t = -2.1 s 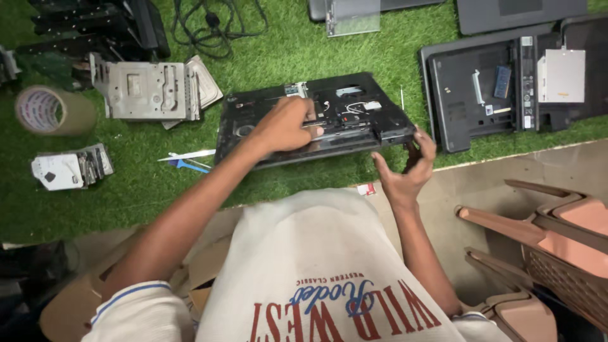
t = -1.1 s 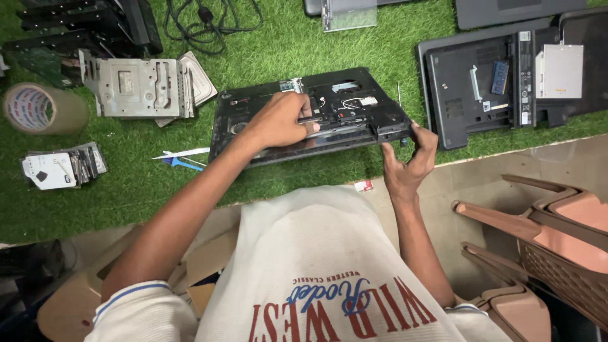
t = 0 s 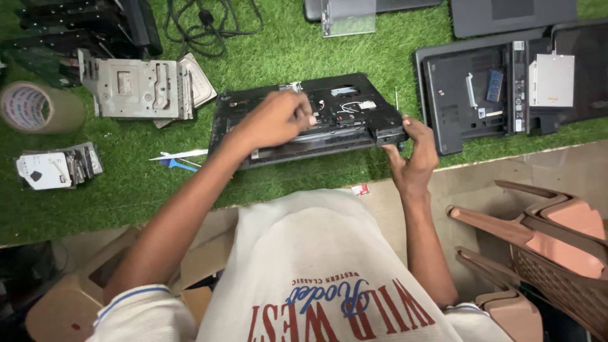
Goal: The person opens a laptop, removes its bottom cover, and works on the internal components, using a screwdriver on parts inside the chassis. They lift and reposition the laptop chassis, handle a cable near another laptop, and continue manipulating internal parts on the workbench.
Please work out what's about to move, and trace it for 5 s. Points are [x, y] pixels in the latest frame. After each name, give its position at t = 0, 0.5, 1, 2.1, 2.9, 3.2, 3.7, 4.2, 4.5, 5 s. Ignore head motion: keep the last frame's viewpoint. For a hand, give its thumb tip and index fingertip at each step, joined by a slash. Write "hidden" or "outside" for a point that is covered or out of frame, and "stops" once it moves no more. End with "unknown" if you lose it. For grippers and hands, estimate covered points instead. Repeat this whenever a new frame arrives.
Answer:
black laptop with bottom cover removed: [308, 121] [308, 110] [305, 109] [307, 104] [310, 99] [309, 99] [308, 97] [309, 89] [309, 86] [306, 78]
black and teal screwdriver: [397, 106] hidden hidden [404, 128] [482, 124] [470, 122] [468, 119] [447, 73] [449, 62] [451, 51]
left hand: [314, 122]/[305, 114] [227, 162]/[204, 126] [244, 156]/[221, 129] [239, 145]/[216, 119] [238, 137]/[214, 111] [237, 135]/[213, 109] [238, 135]/[214, 108] [236, 115]/[210, 94] [235, 112]/[209, 90] [230, 100]/[208, 80]
right hand: [381, 140]/[406, 124] [385, 126]/[412, 108] [384, 121]/[413, 103] [396, 130]/[405, 126] [491, 122]/[522, 128] [474, 124]/[505, 130] [469, 116]/[494, 120] [448, 66]/[475, 52] [439, 65]/[472, 39] [437, 65]/[468, 34]

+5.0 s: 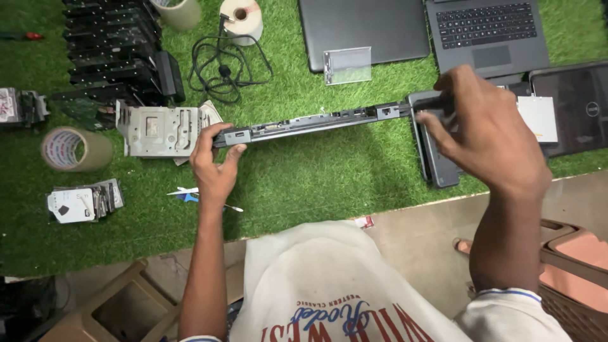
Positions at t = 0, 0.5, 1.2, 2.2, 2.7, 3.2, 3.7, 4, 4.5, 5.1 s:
black and teal screwdriver: [435, 103] [434, 97] [439, 92] stops
left hand: [245, 143]/[226, 126] [245, 141]/[227, 124] [246, 140]/[227, 123] [245, 135]/[227, 118] [245, 134]/[227, 118] [244, 132]/[228, 116] stops
right hand: [423, 115]/[446, 90] [423, 99]/[443, 78] [436, 75]/[461, 71] [422, 97]/[444, 78] [428, 97]/[451, 75] [431, 104]/[448, 82] [424, 102]/[440, 80] [433, 93]/[443, 79] [437, 96]/[444, 77] [441, 97]/[453, 76]

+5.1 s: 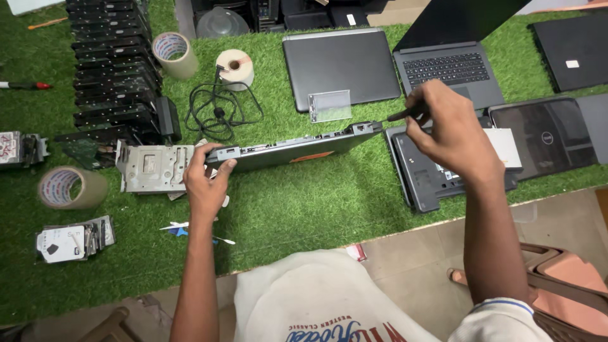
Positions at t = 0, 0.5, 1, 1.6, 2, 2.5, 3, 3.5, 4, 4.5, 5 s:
black laptop with bottom cover removed: [295, 150] [293, 151] [292, 150] [291, 150] [286, 150] [286, 146] [285, 146] [282, 149] stops
black and teal screwdriver: [404, 114] [405, 117] [403, 117] [400, 115] [398, 112] [396, 106] [420, 100] [375, 126] [370, 124] [433, 132] [430, 158]
left hand: [233, 160]/[218, 146] [232, 161]/[217, 147] [231, 160]/[217, 146] [230, 158]/[212, 140] [361, 136]/[359, 118] [361, 118]/[362, 113] [361, 114]/[359, 109] [360, 114]/[355, 111] [354, 109]/[349, 109] [359, 121]/[351, 117] [360, 130]/[350, 119]
right hand: [407, 120]/[414, 102] [411, 121]/[421, 105] [411, 122]/[420, 106] [405, 120]/[415, 106] [403, 118]/[413, 102] [397, 110]/[407, 97] [424, 102]/[442, 85] [366, 124]/[370, 116] [360, 117]/[365, 109] [421, 126]/[427, 125] [424, 154]/[431, 155]

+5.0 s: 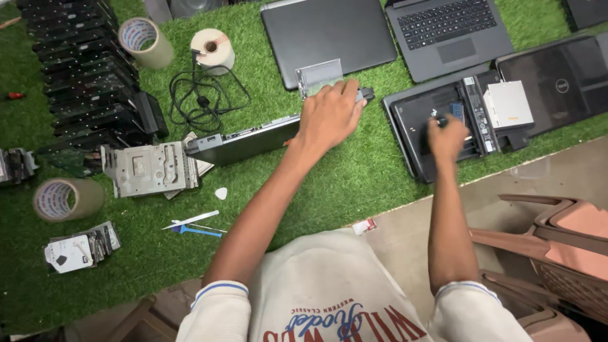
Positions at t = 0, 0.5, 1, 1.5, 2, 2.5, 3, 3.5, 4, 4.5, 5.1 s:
black laptop with bottom cover removed: [277, 131] [286, 124] [282, 122] [281, 123] [281, 125] [282, 125] [284, 121] [284, 122] stops
black and teal screwdriver: [441, 122] [493, 92] [379, 84] [224, 83] [214, 85] [201, 92] [175, 99] [176, 101] [170, 106] hidden hidden
left hand: [362, 103]/[351, 92] [283, 123]/[276, 113] [221, 129]/[203, 104] [228, 129]/[212, 117] [230, 129]/[214, 117] [230, 131]/[214, 119] [231, 131]/[215, 118] [230, 130]/[213, 119] [230, 130]/[214, 119] [201, 121]/[206, 119] [209, 118]/[204, 124]
right hand: [433, 118]/[442, 117] [515, 103]/[519, 101] [366, 83]/[383, 78] [219, 84]/[232, 65] [211, 88]/[221, 67] [193, 95]/[190, 71] [173, 92]/[149, 70] [163, 96]/[150, 67] [171, 112]/[133, 72] [158, 103]/[142, 68] [161, 113]/[137, 64]

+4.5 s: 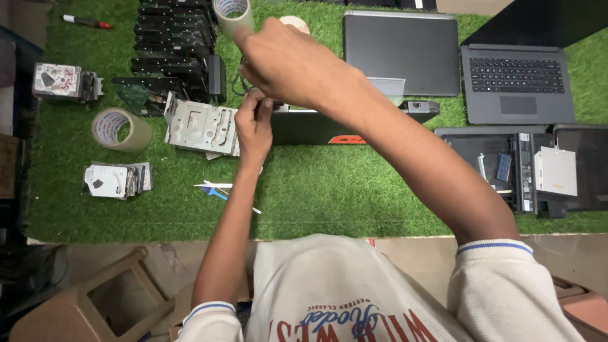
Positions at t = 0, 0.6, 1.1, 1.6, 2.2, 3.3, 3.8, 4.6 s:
black laptop with bottom cover removed: [337, 127] [338, 127] [339, 123] [335, 125] [336, 124] [325, 140] [320, 143] [320, 143]
left hand: [268, 98]/[271, 98] [273, 99]/[267, 103] [280, 107]/[270, 98] [279, 108]/[270, 100] [279, 107]/[269, 99] [283, 124]/[270, 115] [282, 121]/[267, 108] [280, 120]/[268, 110]
right hand: [249, 71]/[247, 36] [247, 81]/[244, 32] [262, 84]/[250, 50] [266, 80]/[252, 54] [262, 92]/[252, 64] [244, 107]/[255, 81] [260, 115]/[253, 84] [254, 116]/[254, 87]

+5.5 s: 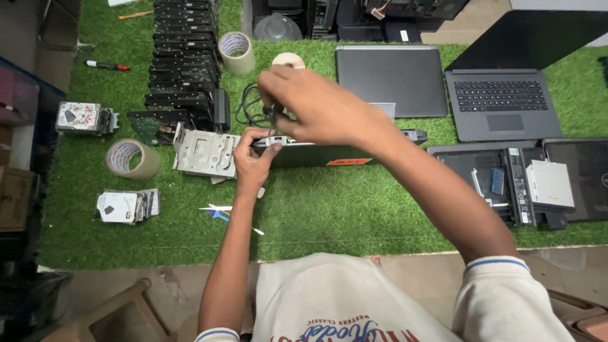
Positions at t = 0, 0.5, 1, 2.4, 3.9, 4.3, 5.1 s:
black laptop with bottom cover removed: [334, 153] [338, 166] [335, 202] [329, 197] stops
black and teal screwdriver: [275, 112] [434, 110] [502, 176] [409, 211] [361, 233] [449, 209] [478, 191]
left hand: [280, 144]/[270, 136] [281, 180]/[275, 158] [286, 248]/[285, 233] [330, 209]/[329, 209] [337, 229]/[337, 230] [319, 223]/[319, 224] [310, 226]/[310, 223]
right hand: [281, 120]/[275, 98] [449, 118]/[461, 99] [513, 184]/[541, 182] [415, 209]/[419, 204] [346, 233]/[346, 227] [437, 201]/[437, 198] [465, 183]/[470, 179]

